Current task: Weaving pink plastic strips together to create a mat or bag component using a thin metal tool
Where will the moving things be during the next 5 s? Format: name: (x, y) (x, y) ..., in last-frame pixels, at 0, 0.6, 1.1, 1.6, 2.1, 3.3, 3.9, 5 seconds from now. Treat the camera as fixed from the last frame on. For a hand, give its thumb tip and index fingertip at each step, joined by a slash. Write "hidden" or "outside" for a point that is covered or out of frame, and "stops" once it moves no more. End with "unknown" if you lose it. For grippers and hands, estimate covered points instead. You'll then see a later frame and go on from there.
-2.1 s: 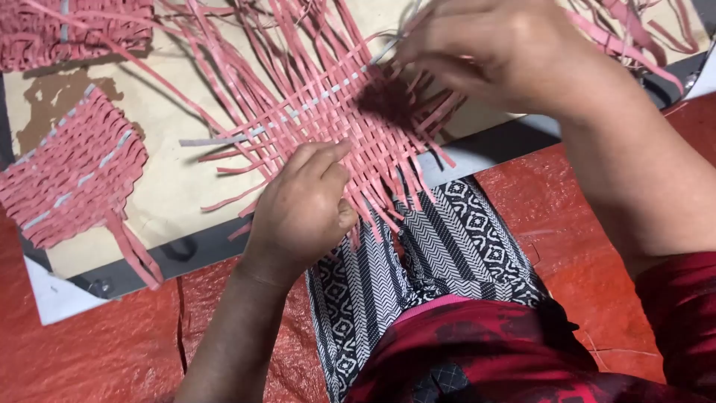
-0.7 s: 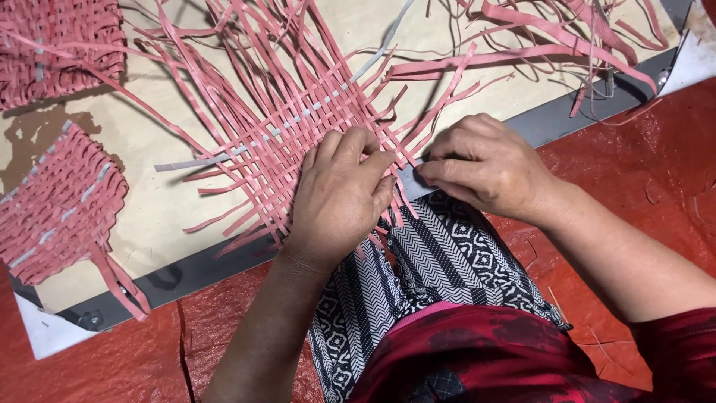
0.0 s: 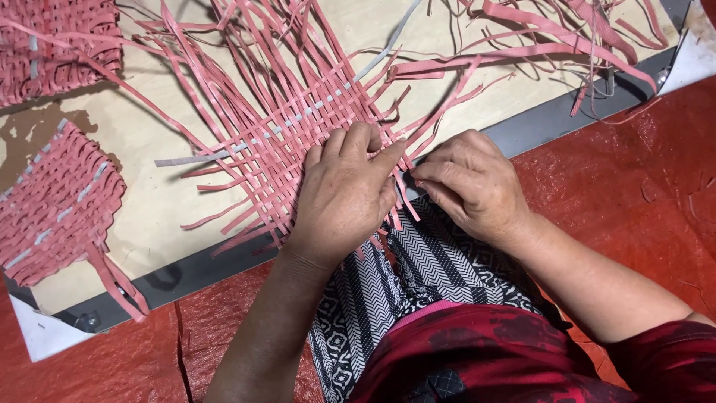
left hand: (389, 185)/(403, 143) (388, 184)/(396, 150) (385, 190)/(393, 159) (384, 190)/(389, 161) (375, 184)/(387, 154) (387, 192)/(404, 150) (387, 193)/(405, 155) (386, 188)/(379, 160)
right hand: (414, 181)/(416, 173) (407, 152)/(415, 147) (402, 143)/(412, 139) (396, 144)/(412, 144) (412, 176)/(422, 154) (447, 175)/(418, 172) (414, 140)/(399, 116) (412, 211)/(409, 204)

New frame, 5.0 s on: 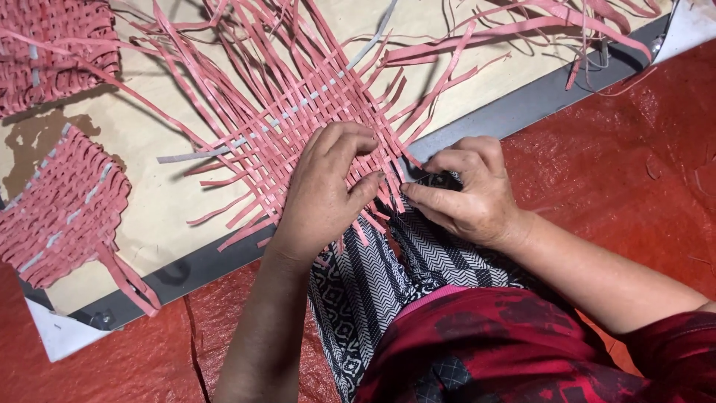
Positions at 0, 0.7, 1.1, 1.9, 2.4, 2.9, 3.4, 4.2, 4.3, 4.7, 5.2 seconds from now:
pink woven mat with loose strip ends and one grey strip: (310, 137) (320, 124) (321, 123) (312, 132) (312, 131) (312, 133) (313, 139) (311, 142) (313, 143) (322, 136) (321, 139)
left hand: (382, 176)/(374, 148) (411, 288)/(377, 201) (400, 242)/(362, 173) (420, 248)/(383, 172) (425, 226)/(394, 170) (418, 225)/(398, 171) (418, 233)/(396, 180) (421, 237)/(394, 171) (418, 235)/(392, 166) (422, 223)/(399, 163) (418, 221)/(399, 166)
right hand: (410, 197)/(407, 191) (423, 195)/(416, 183) (447, 185)/(439, 160) (406, 195)/(404, 176) (407, 183)/(405, 168) (416, 182)/(413, 171) (403, 164)/(406, 159) (396, 169)/(396, 157) (400, 173)/(404, 164) (415, 176)/(412, 174) (420, 183)/(416, 181)

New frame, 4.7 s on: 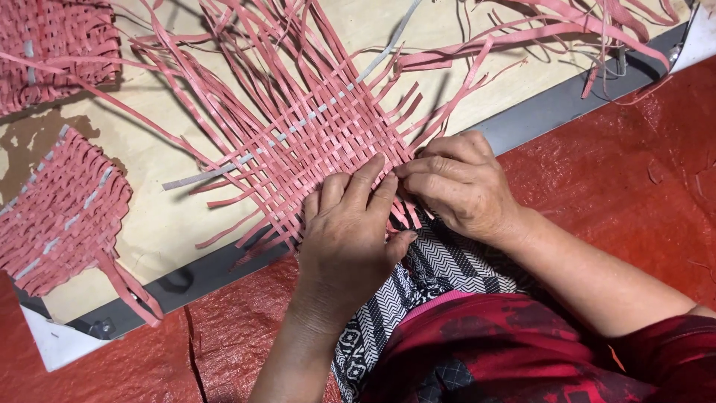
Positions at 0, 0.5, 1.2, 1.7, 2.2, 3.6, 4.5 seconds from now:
pink woven mat with loose strip ends and one grey strip: (315, 149) (316, 151) (316, 150) (306, 143) (298, 148) (308, 139) (313, 143)
left hand: (416, 236)/(394, 175) (412, 232)/(394, 177) (413, 233)/(394, 177) (406, 235)/(383, 175) (401, 238)/(382, 185) (409, 245)/(389, 181) (413, 257)/(390, 190)
right hand: (410, 189)/(407, 186) (414, 197)/(411, 193) (417, 186)/(417, 182) (383, 161)/(390, 157) (381, 154)/(383, 146) (403, 157)/(388, 148) (391, 157)/(389, 148)

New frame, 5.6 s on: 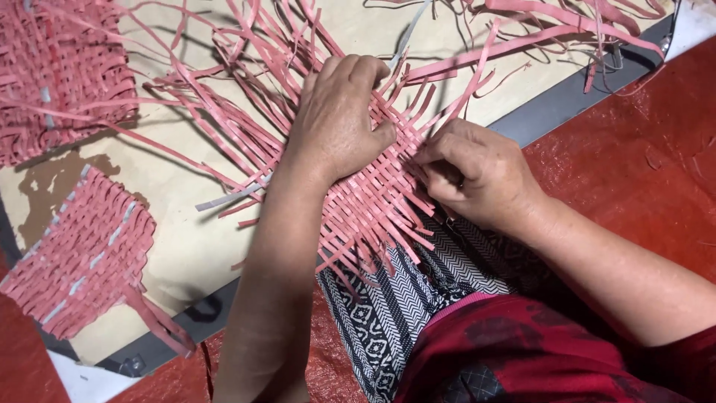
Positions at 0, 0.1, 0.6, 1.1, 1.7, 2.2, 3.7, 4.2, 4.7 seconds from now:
pink woven mat with loose strip ends and one grey strip: (347, 166) (342, 165) (335, 174) (327, 181) (323, 184) (330, 184) (333, 180) (336, 175) (340, 179)
left hand: (392, 125)/(383, 78) (393, 123)/(376, 59) (378, 133)/(372, 88) (372, 142)/(359, 91) (372, 145)/(358, 97) (376, 147)/(365, 100) (380, 148)/(369, 99) (381, 146)/(367, 99) (387, 157)/(370, 102)
right hand: (419, 166)/(415, 164) (416, 166)/(414, 166) (408, 163)/(407, 159) (393, 170)/(397, 159) (391, 167)/(393, 165) (389, 172)/(404, 161) (404, 176)/(401, 170) (431, 181)/(415, 167) (427, 191)/(412, 179)

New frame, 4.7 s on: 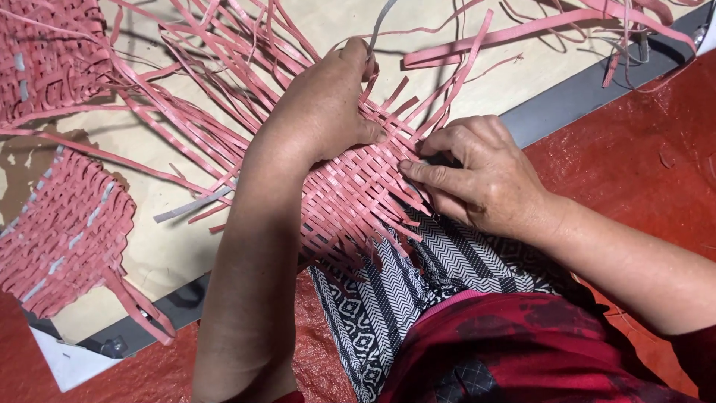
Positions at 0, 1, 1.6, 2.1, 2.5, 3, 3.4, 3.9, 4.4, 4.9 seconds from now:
pink woven mat with loose strip ends and one grey strip: (330, 162) (314, 143) (312, 142) (313, 141) (311, 141) (305, 150) (304, 151) (312, 147) (330, 136) (338, 133)
left hand: (383, 141)/(367, 79) (397, 187)/(392, 149) (403, 187)/(393, 163) (403, 186)/(394, 156) (402, 188)/(389, 166) (395, 192)/(384, 173) (389, 193)/(382, 179) (404, 191)/(398, 157) (409, 186)/(403, 163) (417, 187)/(415, 157)
right hand: (423, 180)/(406, 167) (432, 178)/(423, 161) (412, 152)/(413, 147) (404, 136)/(407, 136) (381, 138)/(382, 129) (382, 127)/(378, 125) (374, 130)/(383, 125) (412, 147)/(419, 139) (424, 149)/(431, 145) (427, 151)/(436, 153)

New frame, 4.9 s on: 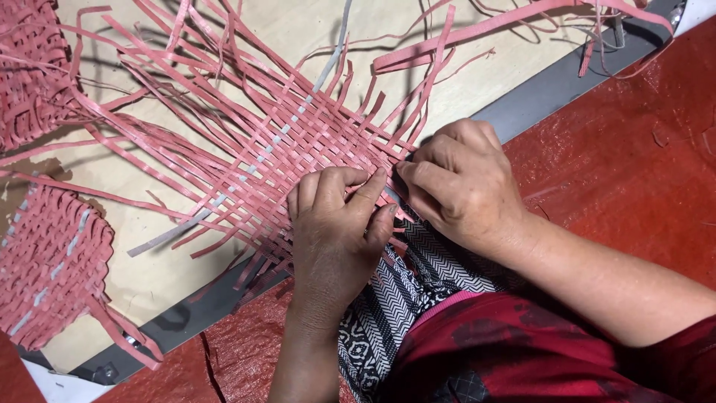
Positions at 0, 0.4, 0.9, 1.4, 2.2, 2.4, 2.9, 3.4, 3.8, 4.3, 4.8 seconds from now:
left hand: (392, 208)/(387, 177) (392, 214)/(384, 176) (393, 214)/(378, 180) (403, 208)/(384, 175) (400, 205)/(386, 176) (397, 214)/(383, 186) (398, 219)/(387, 179) (410, 218)/(391, 178) stops
right hand: (398, 171)/(408, 172) (391, 174)/(394, 169) (391, 169)/(391, 169) (394, 166)/(390, 163) (388, 162)/(396, 167) (385, 164)/(394, 166) (398, 177)/(397, 164) (402, 177)/(398, 168) (403, 178)/(407, 166) (396, 178)/(399, 170) (426, 156)/(438, 139)

